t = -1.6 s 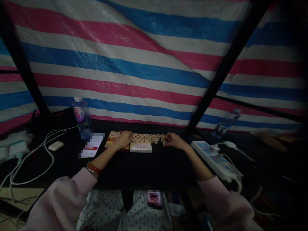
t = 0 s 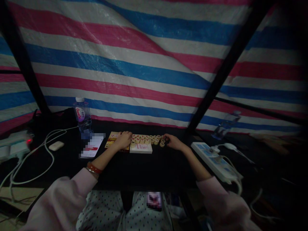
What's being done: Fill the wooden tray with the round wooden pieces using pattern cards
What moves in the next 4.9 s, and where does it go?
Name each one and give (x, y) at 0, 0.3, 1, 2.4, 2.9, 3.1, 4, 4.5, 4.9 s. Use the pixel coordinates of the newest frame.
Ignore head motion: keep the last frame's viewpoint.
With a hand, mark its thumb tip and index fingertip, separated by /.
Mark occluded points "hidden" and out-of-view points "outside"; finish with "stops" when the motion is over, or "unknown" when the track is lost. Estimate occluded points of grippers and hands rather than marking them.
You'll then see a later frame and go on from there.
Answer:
round wooden piece: hidden hidden hidden (136, 143) (142, 138) (163, 137) hidden hidden hidden
right hand: (169, 145)/(163, 140) (166, 145)/(162, 142) (167, 144)/(164, 142) (137, 147)/(134, 143) (142, 141)/(142, 138) (160, 138)/(161, 133) (155, 142)/(151, 133) (133, 138)/(130, 138) (134, 140)/(135, 137)

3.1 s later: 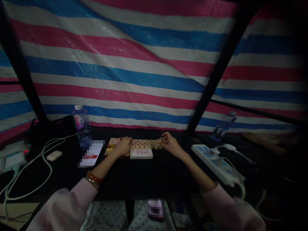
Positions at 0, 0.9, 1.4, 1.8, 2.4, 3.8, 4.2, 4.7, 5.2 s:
round wooden piece: hidden hidden hidden (133, 143) (134, 144) (154, 147) (154, 146) hidden hidden
right hand: (160, 143)/(161, 137) (155, 146)/(150, 138) (133, 144)/(129, 143) (134, 145)/(134, 143) (133, 146)/(134, 144) (153, 151)/(155, 148) (154, 147)/(153, 143) (148, 148)/(149, 144) (152, 145)/(153, 141)

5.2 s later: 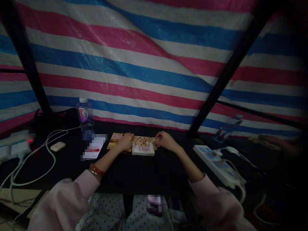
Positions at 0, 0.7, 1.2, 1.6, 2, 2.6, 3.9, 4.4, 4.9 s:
round wooden piece: (156, 139) (161, 147) hidden hidden hidden hidden hidden hidden hidden
round wooden piece: hidden hidden hidden (146, 142) (145, 142) (151, 139) (157, 142) hidden hidden
round wooden piece: hidden hidden hidden hidden hidden hidden (136, 142) (135, 142) (158, 140)
right hand: (154, 143)/(156, 139) (160, 151)/(161, 147) (149, 144)/(151, 144) (146, 144)/(148, 145) (146, 144)/(144, 143) (150, 141)/(151, 139) (156, 144)/(156, 138) (135, 145)/(134, 142) (156, 144)/(156, 140)

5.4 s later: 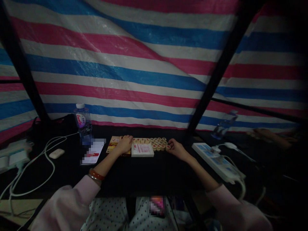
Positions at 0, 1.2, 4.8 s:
right hand: (167, 149)/(168, 144) (146, 143)/(148, 141) unknown

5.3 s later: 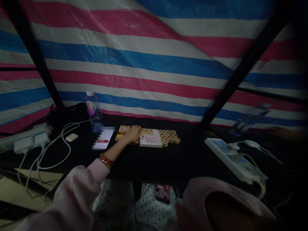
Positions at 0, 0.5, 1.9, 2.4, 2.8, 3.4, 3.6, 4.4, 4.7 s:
round wooden piece: hidden hidden (164, 130) (172, 143) (172, 143) (171, 144) hidden hidden hidden
round wooden piece: hidden hidden hidden hidden hidden hidden hidden (145, 130) (157, 129)
left hand: (141, 130)/(141, 130) (140, 130)/(141, 129) (140, 130)/(141, 130) (141, 130)/(142, 130) (143, 129)/(145, 130) (146, 134)/(148, 131) (145, 134)/(146, 130) (142, 131)/(144, 131) (143, 131)/(144, 132)

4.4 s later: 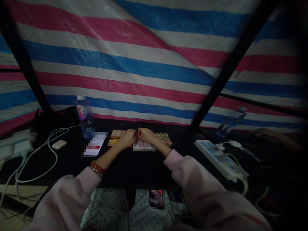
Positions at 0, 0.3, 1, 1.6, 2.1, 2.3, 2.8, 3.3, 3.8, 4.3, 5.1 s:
round wooden piece: (138, 134) (149, 132) (170, 146) (168, 147) hidden hidden hidden hidden hidden hidden hidden
round wooden piece: hidden hidden hidden hidden (136, 136) (136, 136) (138, 134) (142, 137) (159, 135) (174, 148) (172, 148)
left hand: (135, 135)/(137, 135) (136, 134)/(137, 135) (137, 138)/(136, 134) (137, 138)/(138, 134) (136, 138)/(138, 135) (136, 139)/(138, 134) (140, 137)/(142, 129) (143, 141)/(147, 130) (144, 140)/(144, 133) (136, 139)/(138, 138) (137, 140)/(139, 138)
right hand: (139, 136)/(139, 135) (149, 134)/(148, 131) (169, 149)/(170, 145) (170, 149)/(169, 144) (165, 147)/(164, 143) (164, 146)/(163, 143) (156, 144)/(153, 137) (144, 139)/(144, 138) (155, 137)/(158, 134) (174, 149)/(174, 146) (171, 150)/(173, 142)

